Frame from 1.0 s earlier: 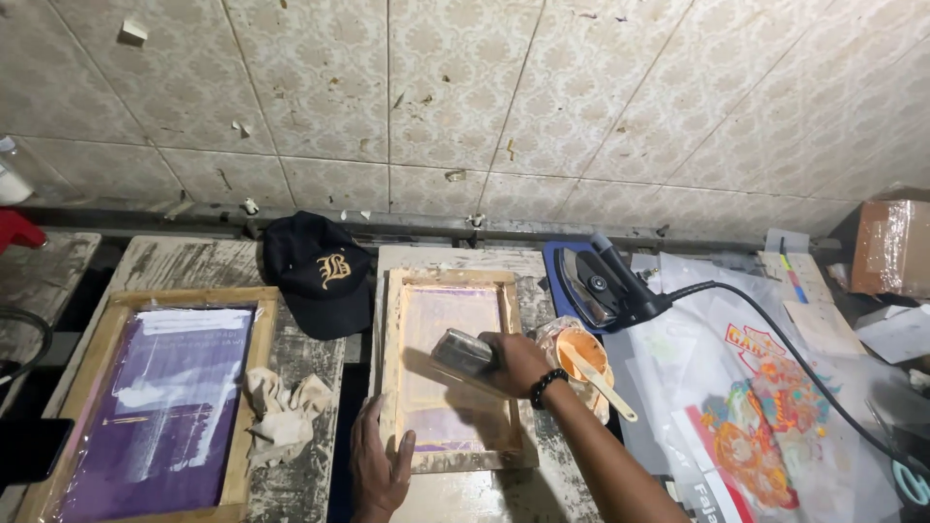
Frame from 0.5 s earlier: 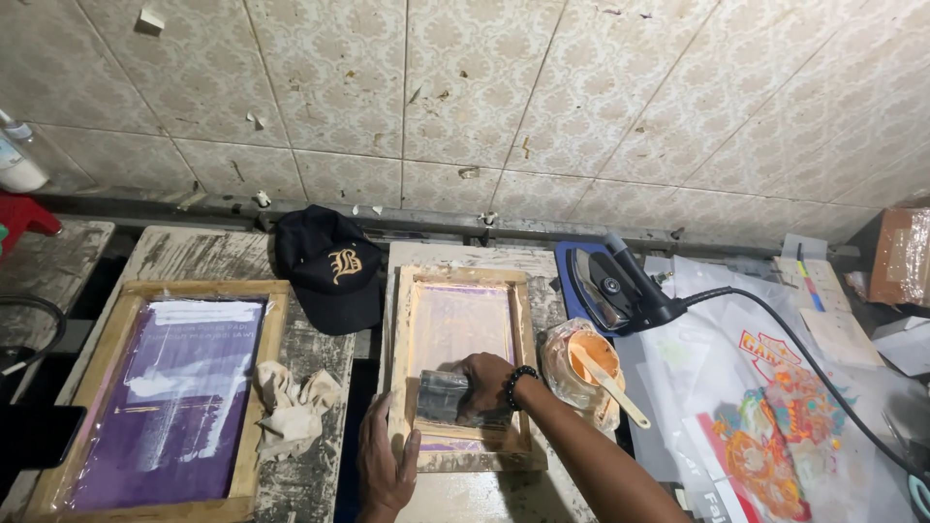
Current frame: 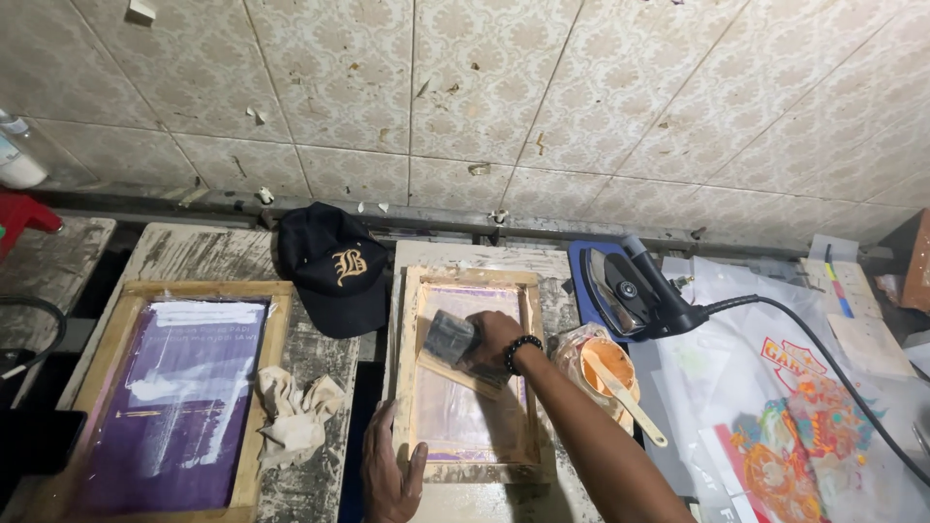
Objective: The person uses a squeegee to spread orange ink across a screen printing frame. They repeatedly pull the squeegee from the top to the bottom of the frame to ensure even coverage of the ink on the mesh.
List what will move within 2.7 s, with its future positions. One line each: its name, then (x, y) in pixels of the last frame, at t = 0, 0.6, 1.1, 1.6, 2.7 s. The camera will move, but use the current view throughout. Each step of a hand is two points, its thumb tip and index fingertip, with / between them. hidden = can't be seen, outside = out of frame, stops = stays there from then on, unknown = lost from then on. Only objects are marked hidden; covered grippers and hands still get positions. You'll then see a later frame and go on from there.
squeegee with dark grey handle: (459, 352) (500, 332) (476, 406) (470, 339) (513, 350)
left hand: (418, 442)/(395, 402) (420, 440)/(396, 402) (421, 443)/(396, 403) (423, 437)/(397, 398) (488, 440)/(479, 415)
right hand: (466, 362)/(466, 341) (506, 350)/(512, 318) (491, 420)/(468, 377) (484, 352)/(470, 311) (519, 354)/(531, 346)

